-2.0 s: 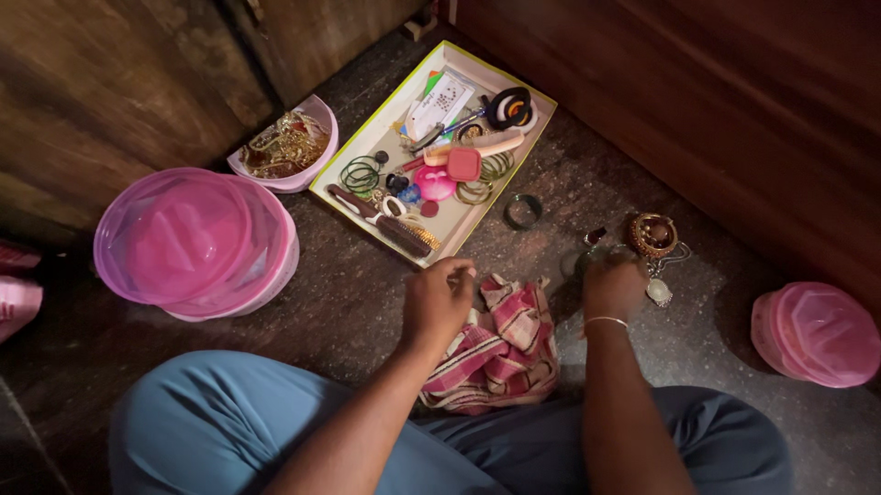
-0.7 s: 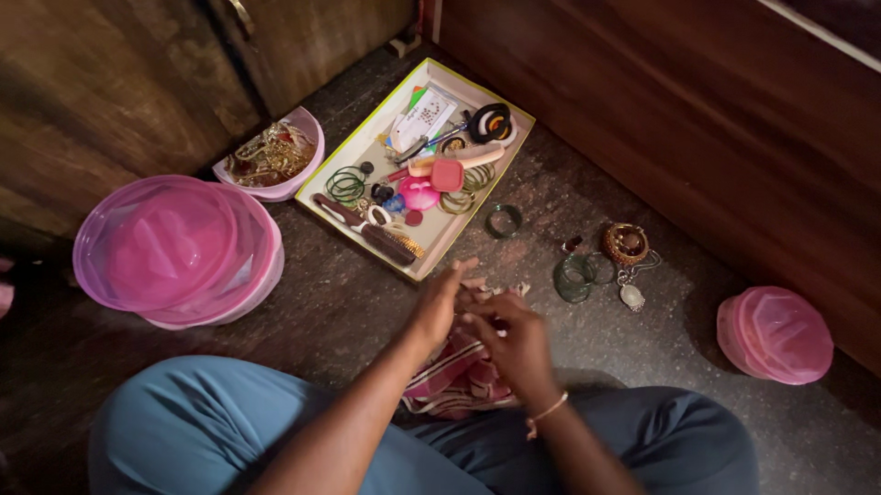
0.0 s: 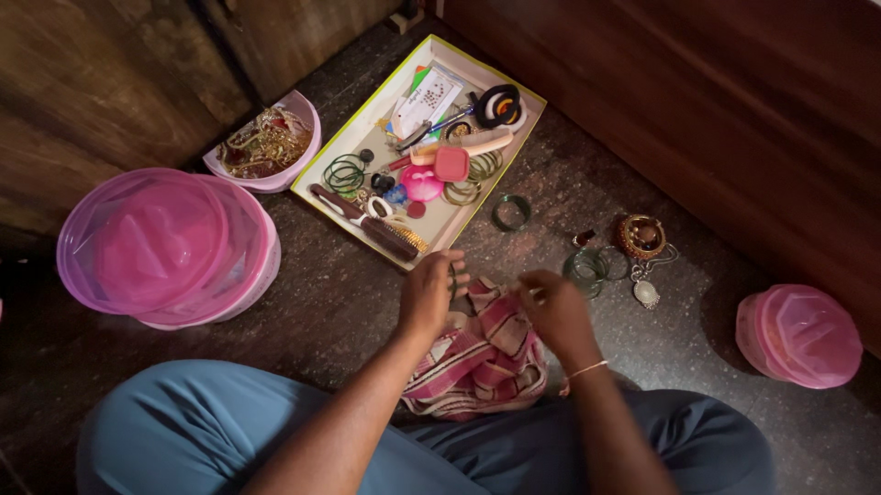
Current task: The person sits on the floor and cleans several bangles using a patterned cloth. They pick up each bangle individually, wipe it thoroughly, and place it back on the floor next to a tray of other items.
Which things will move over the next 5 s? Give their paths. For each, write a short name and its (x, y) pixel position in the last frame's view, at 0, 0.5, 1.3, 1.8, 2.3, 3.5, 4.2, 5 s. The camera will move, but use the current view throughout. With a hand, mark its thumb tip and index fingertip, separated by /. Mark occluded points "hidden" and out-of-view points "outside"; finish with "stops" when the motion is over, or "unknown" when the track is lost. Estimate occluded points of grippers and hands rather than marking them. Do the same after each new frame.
thin green bangle: (453, 281) (455, 285) (465, 292) (472, 296) hidden hidden hidden hidden
left hand: (442, 256)/(460, 253) (445, 262)/(464, 260) (490, 277)/(479, 290) (470, 277)/(468, 276) (478, 284)/(478, 279) (471, 276)/(469, 272) (471, 276)/(475, 268) (470, 283)/(472, 275)
right hand: (522, 290)/(526, 278) (529, 283)/(524, 284) (491, 294)/(493, 285) (503, 287)/(499, 275) (502, 293)/(506, 280) (503, 291)/(496, 283) (494, 296)/(488, 290) (505, 290)/(496, 274)

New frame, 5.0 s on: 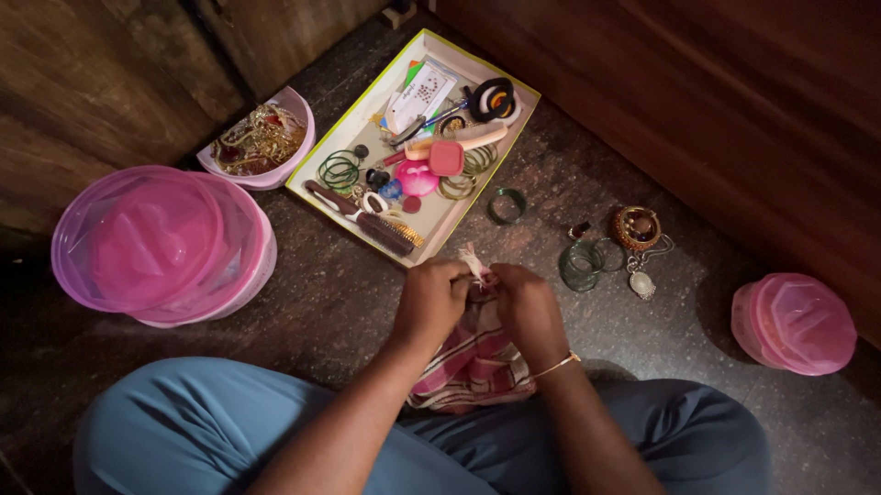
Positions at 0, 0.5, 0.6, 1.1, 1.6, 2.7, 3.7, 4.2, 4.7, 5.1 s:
thin green bangle: hidden hidden hidden (455, 278) (472, 257) (506, 205) stops
right hand: (503, 283)/(494, 267) (504, 282)/(497, 270) (504, 283)/(497, 268) (505, 292)/(503, 285) (488, 268)/(478, 271) (511, 224)/(507, 221) (504, 219)/(504, 213) (512, 225)/(521, 204) (597, 241)/(602, 230) (603, 266)/(605, 256)

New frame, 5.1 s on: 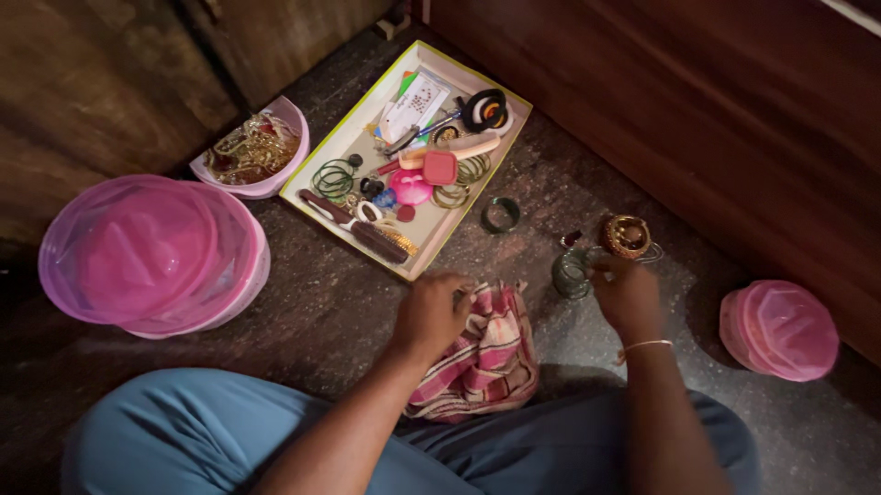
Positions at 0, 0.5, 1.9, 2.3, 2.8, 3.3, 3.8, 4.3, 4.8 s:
pink and white checked cloth: (482, 355) (482, 355) (482, 355) (477, 360) (484, 364) (474, 364) (471, 359) (470, 365) (467, 366)
left hand: (469, 300)/(468, 281) (468, 297)/(469, 282) (449, 264)/(442, 262) (451, 266)/(446, 264) (462, 276)/(454, 272) (468, 286)/(466, 282) (460, 282)/(462, 278) (462, 283)/(466, 277) (467, 284)/(470, 275)
right hand: (594, 273)/(596, 263) (569, 282)/(576, 280) (494, 292)/(486, 270) (508, 289)/(509, 284) (529, 279)/(525, 287) (481, 288)/(482, 276) (482, 289)/(484, 280) (485, 286)/(488, 274) (485, 285)/(490, 271)

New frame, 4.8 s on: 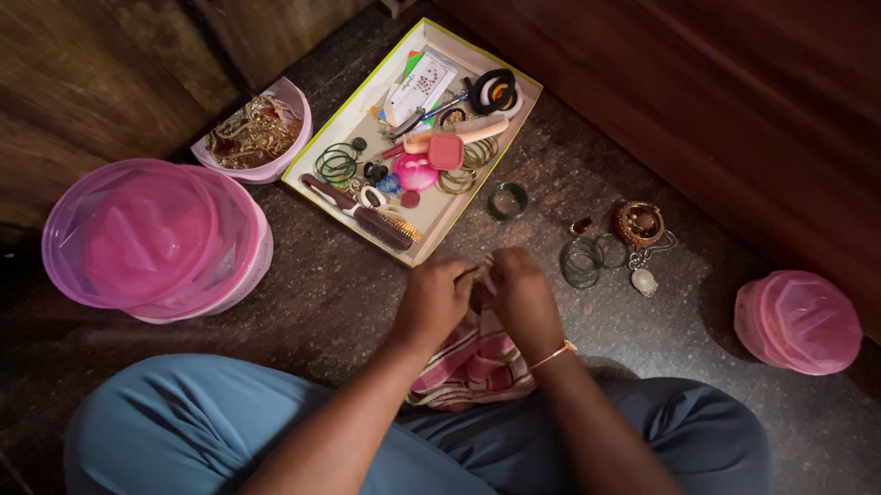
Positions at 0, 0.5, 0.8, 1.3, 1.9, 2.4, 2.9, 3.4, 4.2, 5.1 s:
thin green bangle: hidden hidden hidden hidden hidden hidden (465, 253) (457, 250) (504, 202) (504, 203)
left hand: (471, 272)/(475, 263) (474, 274)/(476, 263) (469, 272)/(472, 267) (470, 270)/(470, 263) (471, 274)/(471, 264) (469, 274)/(471, 265) (470, 263)/(462, 258) (466, 259)/(461, 251) (476, 267)/(470, 254) (478, 270)/(472, 255)
right hand: (491, 273)/(496, 259) (493, 273)/(497, 264) (494, 276)/(491, 266) (492, 277)/(492, 265) (499, 274)/(495, 266) (490, 276)/(492, 262) (486, 282)/(500, 256) (478, 276)/(474, 263) (516, 224)/(508, 218) (504, 223)/(502, 215)

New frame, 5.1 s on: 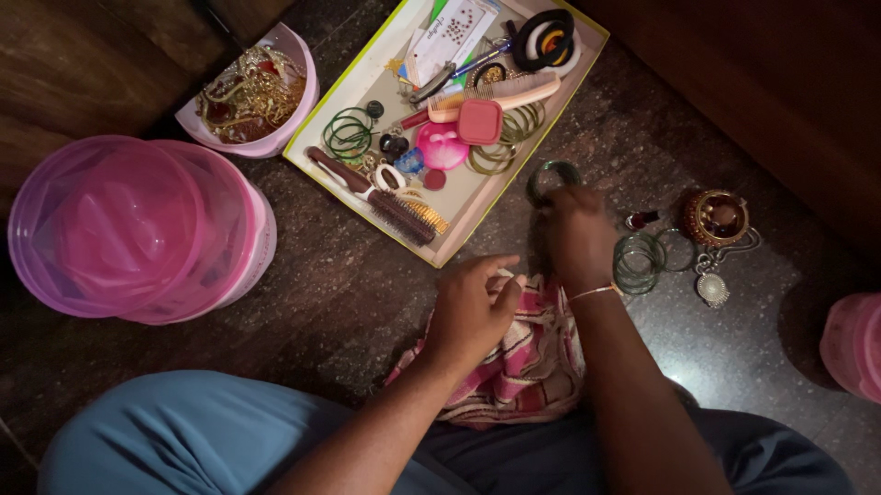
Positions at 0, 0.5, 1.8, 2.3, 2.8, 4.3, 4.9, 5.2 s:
thin green bangle: (555, 184) (556, 184) (556, 186) (554, 185) (557, 186) (571, 199) stops
left hand: (521, 281)/(514, 259) (524, 283)/(518, 262) (525, 290)/(523, 267) (526, 290)/(524, 267) (528, 289)/(526, 267) (509, 307)/(512, 288) (512, 302)/(525, 268) (525, 317)/(528, 285)
right hand: (553, 209)/(552, 199) (555, 208)/(553, 201) (551, 206)/(554, 203) (546, 208)/(552, 204) (545, 205)/(556, 201) (589, 298)/(590, 284) (543, 299)/(534, 284) (578, 270)/(576, 258)

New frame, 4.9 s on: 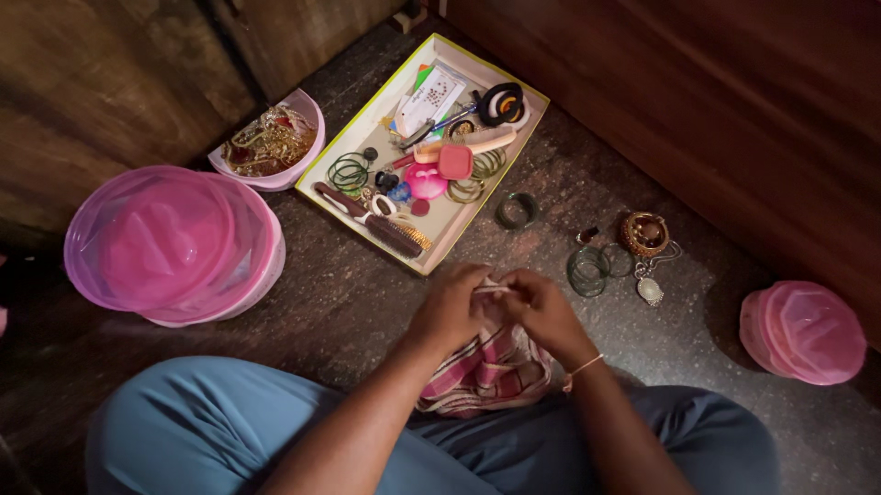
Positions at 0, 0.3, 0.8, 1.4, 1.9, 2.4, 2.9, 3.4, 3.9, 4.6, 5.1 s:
left hand: (480, 297)/(488, 268) (491, 311)/(492, 285) (492, 298)/(500, 279) (486, 273)/(491, 266) (475, 258)/(474, 259) (465, 254)/(456, 254) (477, 262)/(469, 259) (478, 261)/(470, 258) (482, 275)/(484, 268) (481, 276)/(488, 268) (486, 273)/(492, 262)
right hand: (505, 298)/(497, 288) (532, 274)/(530, 267) (579, 275)/(584, 272) (574, 267)/(576, 261) (523, 272)/(521, 251) (505, 312)/(515, 307) (502, 300)/(506, 281) (521, 276)/(521, 279) (504, 278)/(495, 262) (494, 279)/(495, 267) (501, 279)/(501, 266)

